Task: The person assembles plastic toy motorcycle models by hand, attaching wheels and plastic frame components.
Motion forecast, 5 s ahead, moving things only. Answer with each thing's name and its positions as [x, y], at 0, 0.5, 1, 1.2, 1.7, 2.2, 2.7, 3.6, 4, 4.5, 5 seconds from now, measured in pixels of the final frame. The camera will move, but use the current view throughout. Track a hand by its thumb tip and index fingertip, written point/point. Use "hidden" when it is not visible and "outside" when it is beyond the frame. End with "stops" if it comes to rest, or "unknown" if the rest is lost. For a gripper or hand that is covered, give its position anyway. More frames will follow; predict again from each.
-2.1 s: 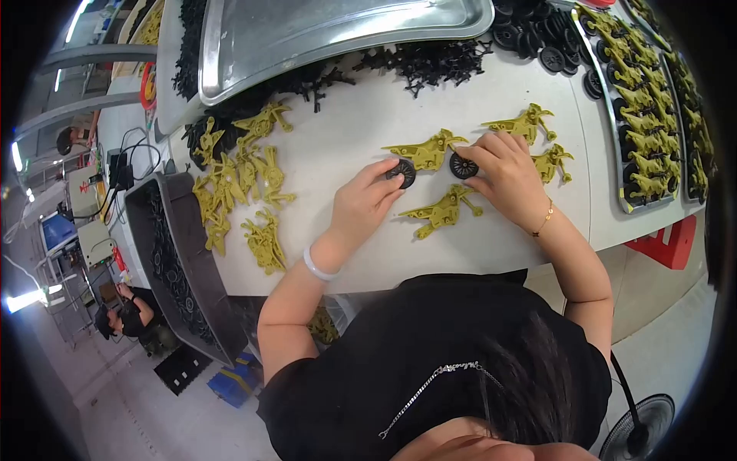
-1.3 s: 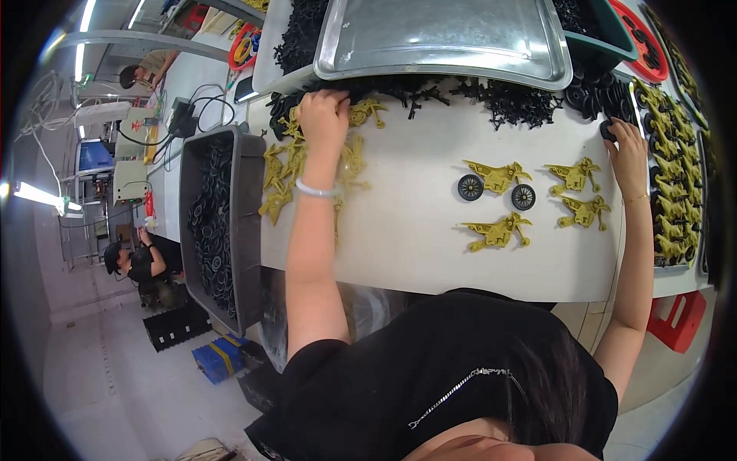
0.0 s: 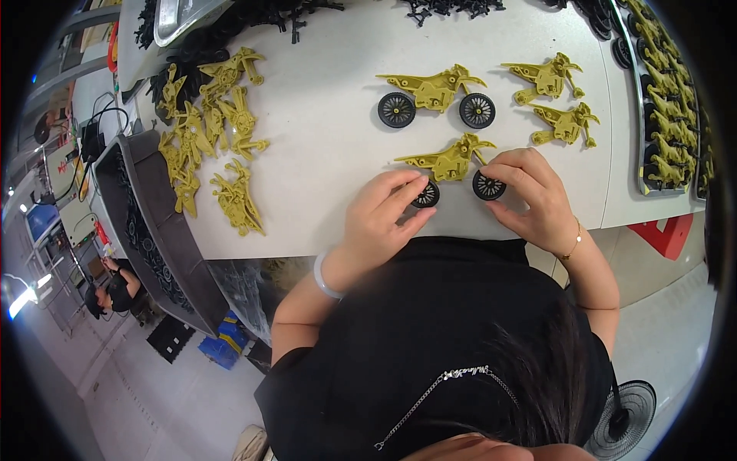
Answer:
yellow toy motorcycle frame: [564, 123] [564, 123] [564, 123] [564, 123] [564, 123] [564, 123] [564, 123] [585, 131] [577, 129] [562, 149] [559, 152]
black spoked toy wheel: [424, 194] [419, 186] [420, 179] [406, 180] [412, 183] stops
black spoked toy wheel: hidden hidden hidden hidden hidden [218, 43] [526, 142] [539, 140] [538, 138] [532, 165] [538, 171]
black spoked toy wheel: hidden hidden hidden hidden [607, 55] [604, 107] [595, 147] [588, 150] [589, 153] [584, 166] [587, 171]
left hand: [427, 209]/[424, 181] [422, 204]/[419, 177] [419, 203]/[419, 175] [407, 199]/[406, 171] [244, 50]/[236, 36] [227, 47]/[210, 31] [505, 164]/[533, 131] [525, 160]/[547, 134] [525, 159]/[543, 132] [520, 190]/[533, 162] [267, 23]/[258, 9]
right hand: [497, 204]/[486, 173] [492, 201]/[485, 170] [494, 192]/[492, 162] [493, 193]/[490, 163] [608, 69]/[610, 58] [597, 125]/[608, 96] [586, 164]/[598, 137] [580, 169]/[588, 139] [581, 172]/[589, 144] [579, 189]/[588, 163] [608, 83]/[614, 68]

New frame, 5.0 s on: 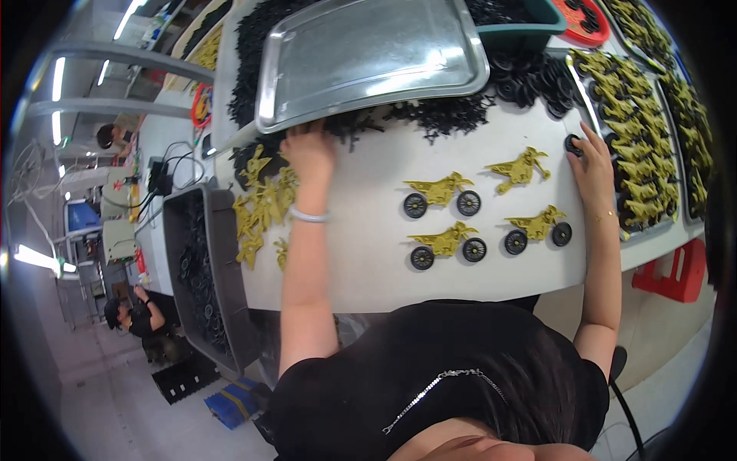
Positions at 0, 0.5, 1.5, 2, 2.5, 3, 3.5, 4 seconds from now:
black spoked toy wheel: hidden [298, 140] [503, 186] stops
black spoked toy wheel: [573, 145] [551, 170] stops
black toy handlebar: hidden hidden hidden hidden hidden [387, 167] [393, 153] [446, 170]
left hand: [326, 132]/[319, 120] [308, 144]/[291, 128] [498, 205]/[502, 185] [339, 188]/[327, 171] [354, 154]/[344, 149] [394, 185]/[386, 168] [434, 203]/[434, 194] [430, 206]/[435, 197]
right hand: [575, 152]/[578, 136] [546, 188]/[549, 168] [548, 191]/[551, 171] [563, 183]/[561, 160] [556, 176]/[557, 159] [506, 169]/[504, 159] [405, 161]/[401, 150] [456, 170]/[452, 165]

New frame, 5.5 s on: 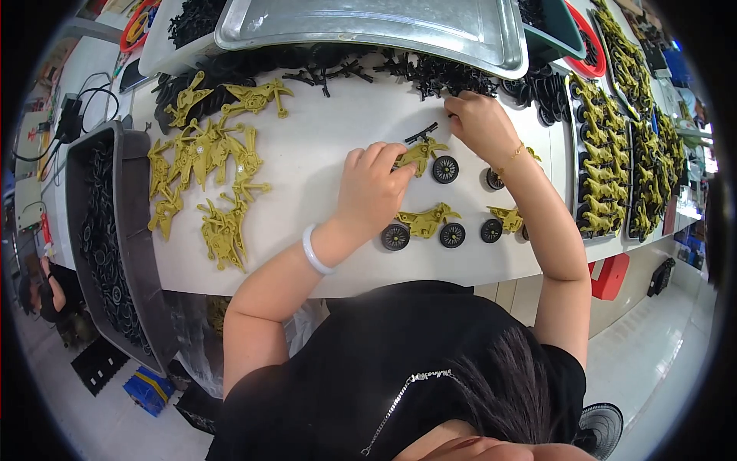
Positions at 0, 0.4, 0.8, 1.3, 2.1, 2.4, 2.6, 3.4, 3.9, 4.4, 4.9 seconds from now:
yellow toy motorcycle frame: [417, 156] [414, 155] [412, 153] [408, 150] [402, 142] [403, 142] [403, 142] [406, 143] [409, 142] [408, 150] [408, 150]
black spoked toy wheel: [444, 169] [444, 164] [445, 157] [439, 150] [436, 139] [436, 139] [436, 137] [435, 137] [442, 142] [442, 166] [442, 166]
black toy handlebar: [421, 133] [416, 129] [413, 129] [406, 125] [397, 119] [397, 119] [398, 118] [398, 118] [406, 120] [412, 122] [418, 124]
small black toy kickstand: hidden [462, 121] [425, 176] [428, 171] [441, 164] [439, 163] [423, 161] hidden hidden hidden [417, 174]
left hand: [401, 180]/[411, 171] [403, 177]/[412, 167] [407, 174]/[415, 165] [405, 172]/[410, 165] [407, 172]/[407, 161] [404, 171]/[408, 159] [403, 171]/[409, 159] [405, 167]/[403, 171] [405, 168]/[408, 163] [418, 203]/[424, 190] [432, 231]/[437, 219]
right hand: [457, 117]/[454, 113] [469, 133]/[467, 128] [435, 181]/[438, 179] [432, 176]/[437, 172] [445, 174]/[451, 164] [442, 168]/[446, 167] [430, 167]/[437, 168] [425, 163]/[429, 163] [425, 172]/[433, 163] [395, 117]/[393, 112] [351, 121]/[342, 113]

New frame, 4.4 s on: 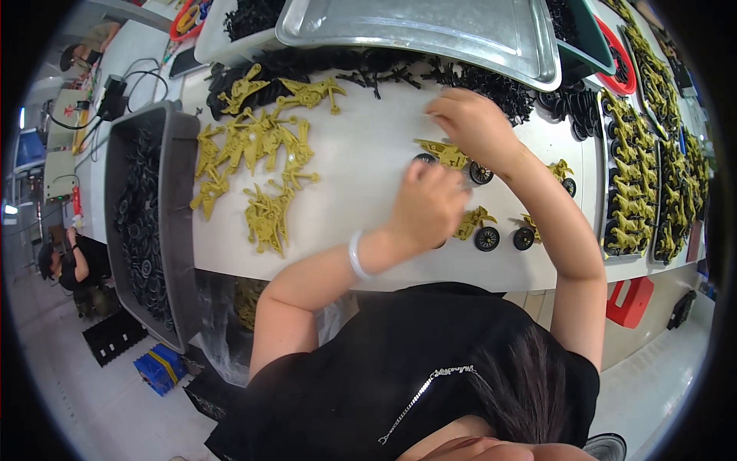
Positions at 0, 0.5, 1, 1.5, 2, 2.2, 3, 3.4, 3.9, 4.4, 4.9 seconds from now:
yellow toy motorcycle frame: [470, 221] [467, 212] [467, 217] [468, 217] [467, 206] [466, 206] [463, 206] [441, 197] stops
black spoked toy wheel: [569, 187] [569, 187] [569, 187] [569, 187] [569, 187] [569, 187] [569, 187] [569, 187] [559, 194] stops
black toy handlebar: hidden [380, 117] [472, 202] [471, 204] [473, 191] [472, 191] [473, 191] [469, 191] stops
black toy handlebar: hidden hidden hidden hidden hidden [500, 106] [550, 196] [578, 159] [559, 143] [545, 161] [547, 162]
left hand: [455, 206]/[462, 194] [466, 233]/[472, 222] [472, 232]/[477, 226] [471, 233]/[474, 227] [469, 223]/[473, 219] [468, 223]/[473, 219] [457, 226]/[474, 217] [508, 230]/[524, 212] [532, 196]/[543, 183] [534, 196]/[534, 190] [533, 199]/[531, 194]
right hand: [438, 122]/[436, 118] [397, 124]/[389, 116] [483, 205]/[478, 200] [487, 198]/[486, 189] [474, 98]/[470, 87] [501, 109]/[497, 105] [554, 198]/[554, 192] [585, 169]/[585, 166] [563, 156]/[566, 146] [550, 168]/[546, 161] [527, 124]/[529, 114]

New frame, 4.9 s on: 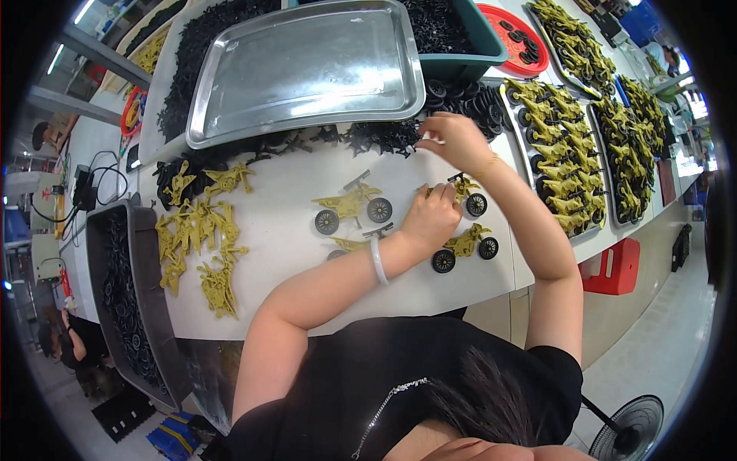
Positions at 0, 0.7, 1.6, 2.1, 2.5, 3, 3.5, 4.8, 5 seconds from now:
yellow toy motorcycle frame: [349, 244] [349, 244] [349, 244] [349, 244] [349, 244] [349, 244] [368, 248] [380, 252] [376, 253]
yellow toy motorcycle frame: [459, 189] [457, 179] [458, 177] [457, 177] [457, 176] [442, 192] stops
black spoked toy wheel: [476, 204] [476, 185] [475, 183] [474, 183] [476, 181] hidden hidden [474, 192] [474, 192]
black toy handlebar: [456, 176] [454, 159] [452, 158] [452, 158] [452, 156] hidden hidden hidden hidden
small black toy kickstand: [417, 144] [463, 197] [462, 198] [461, 199] hidden hidden hidden hidden hidden
left hand: [450, 216]/[447, 211] [450, 197]/[448, 195] [453, 196]/[447, 198] [454, 196]/[446, 196] [455, 194]/[447, 195] [413, 215]/[417, 207] [363, 265]/[366, 249] [374, 273]/[376, 254] [372, 274]/[374, 256]
right hand: [424, 147]/[424, 137] [469, 203]/[470, 199] [465, 208]/[467, 211] [462, 204]/[470, 207] [462, 201]/[465, 203] [427, 162]/[424, 158] [415, 154]/[408, 151] [421, 150]/[412, 123] [421, 148]/[410, 121]

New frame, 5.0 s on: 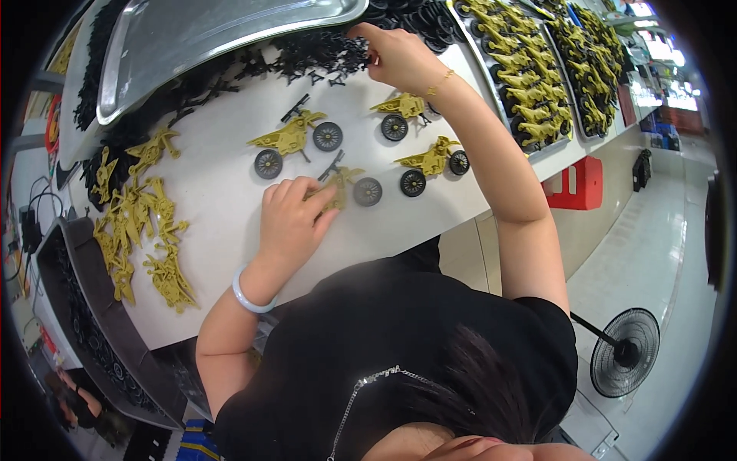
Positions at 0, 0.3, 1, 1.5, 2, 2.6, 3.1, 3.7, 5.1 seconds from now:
yellow toy motorcycle frame: [334, 188] [335, 189] [336, 187] [337, 187] [336, 186] [334, 189] [334, 192] [339, 192] [351, 207]
small black toy kickstand: hidden hidden [353, 62] [356, 46] [364, 190] [350, 210] [346, 210] hidden [359, 224]
left hand: [334, 215]/[332, 193] [333, 212]/[331, 190] [337, 211]/[337, 192] [338, 211]/[337, 192] [336, 211]/[337, 192] [334, 213]/[338, 195] [341, 217]/[339, 201] [344, 216]/[341, 198] [418, 139]/[414, 131]
right hand: [367, 64]/[350, 38] [372, 54]/[361, 42] [370, 61]/[355, 58] [361, 51]/[356, 47] [382, 195]/[381, 189] [366, 212]/[366, 211] [360, 210]/[369, 212] [362, 210]/[370, 213] [419, 189]/[431, 162]

